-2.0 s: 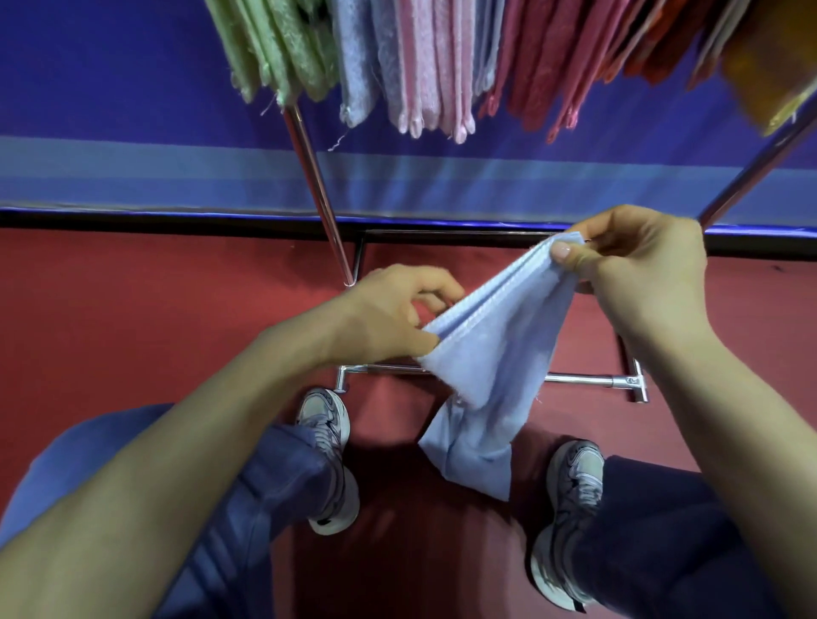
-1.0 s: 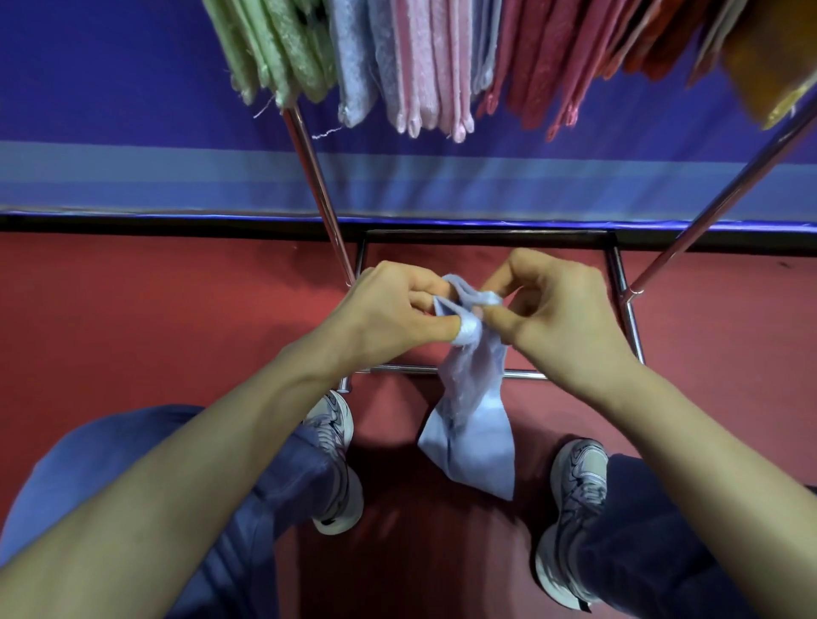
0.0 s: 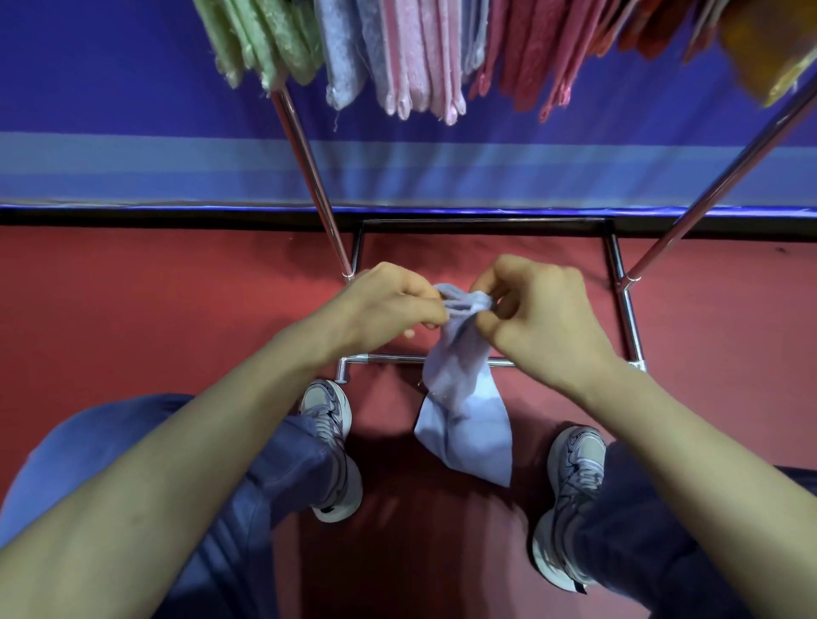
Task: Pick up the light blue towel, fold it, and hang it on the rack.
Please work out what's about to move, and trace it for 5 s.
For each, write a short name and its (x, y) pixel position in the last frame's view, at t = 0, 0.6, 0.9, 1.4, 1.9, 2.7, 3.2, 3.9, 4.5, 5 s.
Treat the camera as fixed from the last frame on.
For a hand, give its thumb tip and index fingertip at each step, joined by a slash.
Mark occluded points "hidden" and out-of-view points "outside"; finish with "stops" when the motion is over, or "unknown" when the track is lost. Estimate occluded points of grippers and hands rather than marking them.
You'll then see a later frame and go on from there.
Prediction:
light blue towel: (462, 385) (459, 378) (460, 385) (487, 554) hidden outside (533, 380) (489, 281) (484, 273) (487, 286)
left hand: (452, 319)/(441, 325) (477, 314)/(465, 263) (469, 287)/(463, 277) (717, 294)/(669, 226) unknown
right hand: (485, 311)/(477, 303) (481, 314)/(479, 293) (468, 305)/(480, 266) (587, 331)/(611, 236) unknown

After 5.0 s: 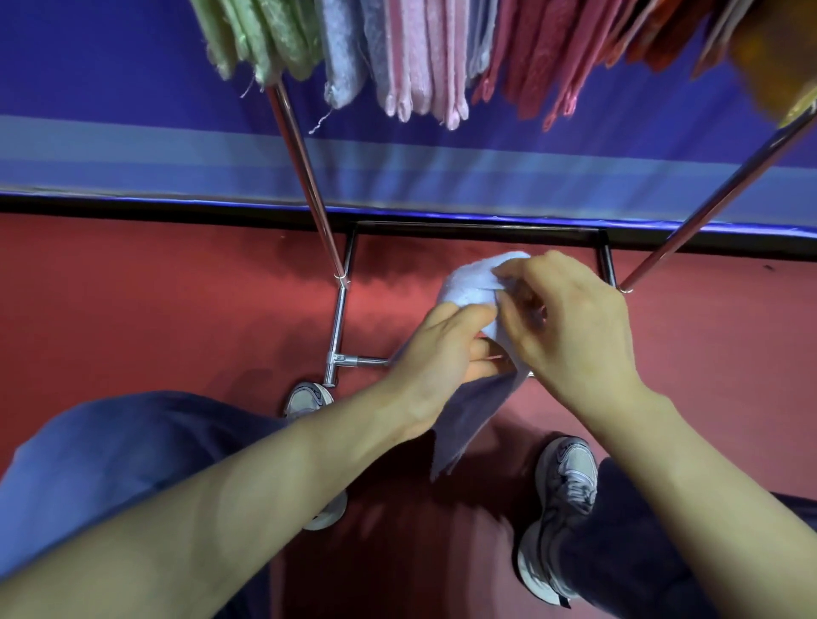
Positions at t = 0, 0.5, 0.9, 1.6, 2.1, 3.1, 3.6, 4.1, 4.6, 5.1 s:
light blue towel: (483, 296) (508, 373) (495, 322) (485, 287) (466, 274) (466, 278) (475, 297) (482, 293) (488, 289) (477, 296)
left hand: (489, 318)/(510, 320) (488, 345)/(529, 334) (484, 311)/(520, 299) (467, 267)/(470, 269) (444, 267)/(463, 266) (473, 317)/(488, 315) (481, 306)/(480, 334) (482, 284)/(502, 294) (476, 271)/(490, 286) (456, 267)/(457, 265)
right hand: (509, 294)/(505, 278) (492, 300)/(484, 305) (504, 324)/(470, 287) (535, 306)/(544, 266) (489, 324)/(503, 297) (497, 311)/(489, 292) (486, 288)/(495, 286) (511, 320)/(499, 292) (526, 322)/(516, 301) (501, 280)/(486, 285)

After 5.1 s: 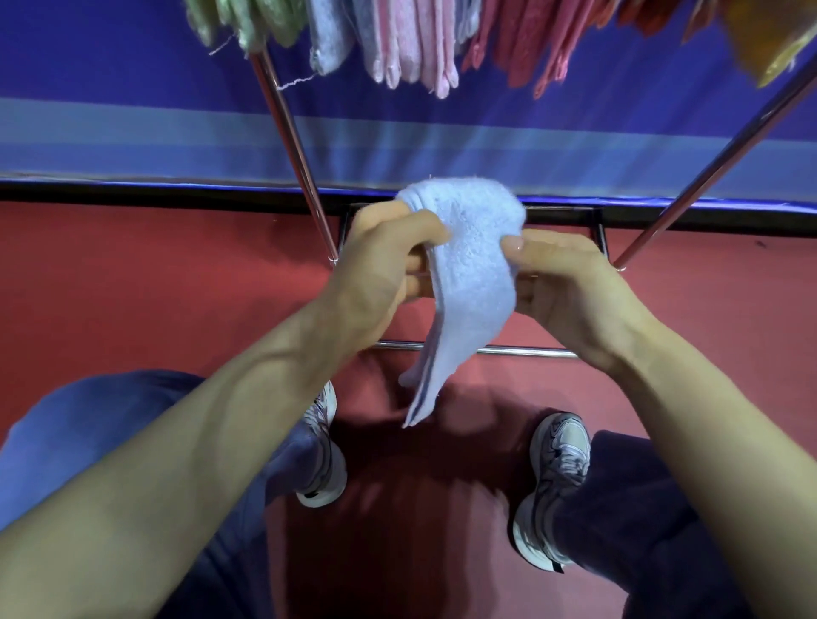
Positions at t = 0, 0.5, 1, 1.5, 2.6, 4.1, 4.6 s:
light blue towel: (470, 268) (469, 270) (514, 270) (478, 207) (502, 236) (654, 510) hidden
left hand: (449, 239)/(449, 237) (442, 201)/(452, 216) (456, 205)/(499, 227) (465, 230)/(466, 164) (485, 258)/(472, 181) (636, 91)/outside unknown
right hand: (493, 251)/(478, 257) (498, 250)/(465, 238) (541, 224)/(532, 194) (502, 279)/(503, 285) (540, 198)/(514, 212) unknown

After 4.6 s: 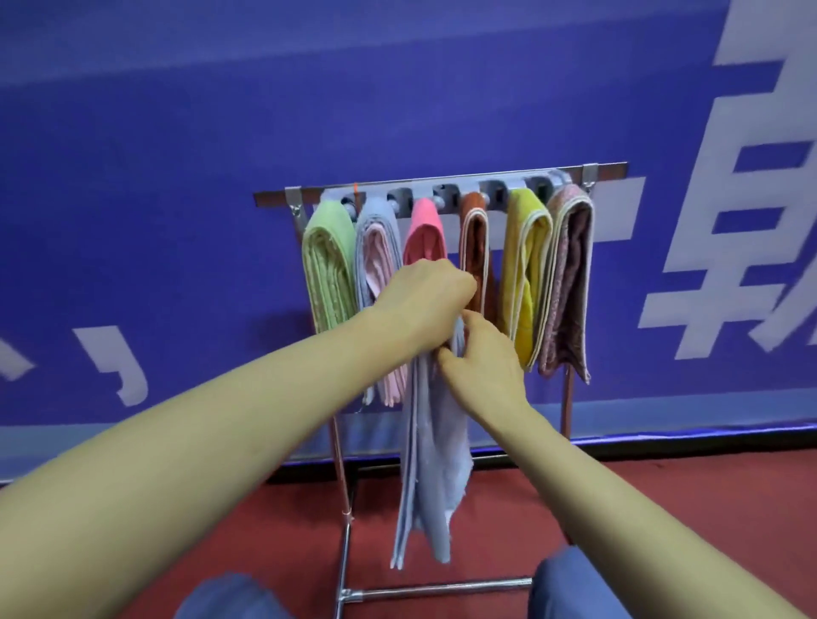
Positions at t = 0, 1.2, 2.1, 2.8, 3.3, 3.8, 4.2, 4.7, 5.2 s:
light blue towel: (434, 428) (419, 278) (422, 272) (426, 280) (426, 278) (422, 284) (426, 284) (425, 291) (425, 296)
left hand: (446, 304)/(452, 301) (396, 160)/(408, 145) (382, 274)/(394, 260) (420, 268)/(412, 274) (415, 305)/(416, 306) (386, 307)/(390, 310) (406, 312)/(411, 310) (430, 322)/(422, 311) (416, 326)/(414, 325)
right hand: (444, 347)/(448, 331) (454, 173)/(448, 157) (476, 261)/(476, 251) (445, 267)/(447, 260) (438, 299)/(442, 306) (441, 307)/(446, 316) (437, 318)/(448, 317) (440, 330)/(447, 332) (438, 360)/(446, 353)

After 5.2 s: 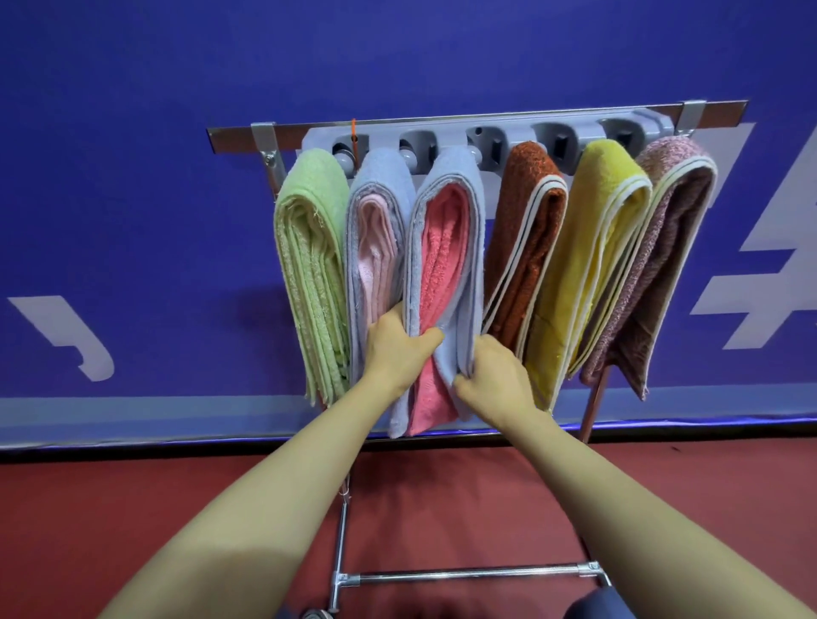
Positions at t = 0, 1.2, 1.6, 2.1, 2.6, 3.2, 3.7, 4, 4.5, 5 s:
light blue towel: (447, 287) (458, 291) (456, 290) (441, 296) (460, 273) (452, 265) (446, 269) (446, 271) (451, 268) (451, 264)
left hand: (436, 332)/(433, 329) (419, 384)/(413, 379) (467, 398)/(450, 380) (423, 387)/(414, 370) (482, 363)/(453, 352) (434, 344)/(437, 341) (420, 370)/(430, 350) (427, 367)/(432, 354) (408, 378)/(413, 362) (441, 389)/(438, 377)
right hand: (460, 370)/(470, 358) (482, 397)/(496, 406) (459, 416)/(465, 414) (478, 367)/(459, 340) (488, 330)/(492, 321) (449, 330)/(448, 337) (433, 338)/(450, 340) (449, 345)/(461, 337) (459, 351)/(465, 354) (438, 369)/(439, 356)

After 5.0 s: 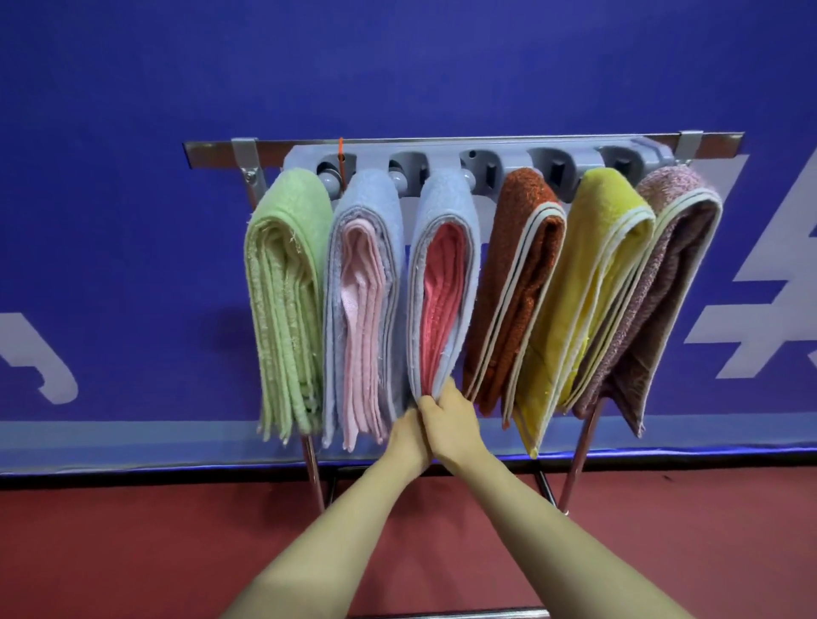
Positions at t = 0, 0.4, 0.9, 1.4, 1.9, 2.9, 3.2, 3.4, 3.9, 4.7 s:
light blue towel: (442, 291) (447, 296) (442, 297) (453, 303) stops
left hand: (429, 422)/(426, 409) (425, 409)/(433, 416) (423, 262)/(395, 222) (440, 263)/(427, 281) (327, 279)/(317, 217) (356, 250)/(355, 264) (347, 286)/(346, 275) (361, 278)/(361, 276) (378, 283)/(368, 277) (475, 352)/(490, 312)
right hand: (426, 403)/(427, 387) (453, 358)/(456, 336) (449, 238)/(467, 194) (473, 203)/(478, 194) (379, 233)/(377, 182) (363, 206)/(370, 157) (374, 203)/(368, 159) (377, 210)/(382, 160) (387, 263)/(389, 270) (571, 272)/(563, 257)

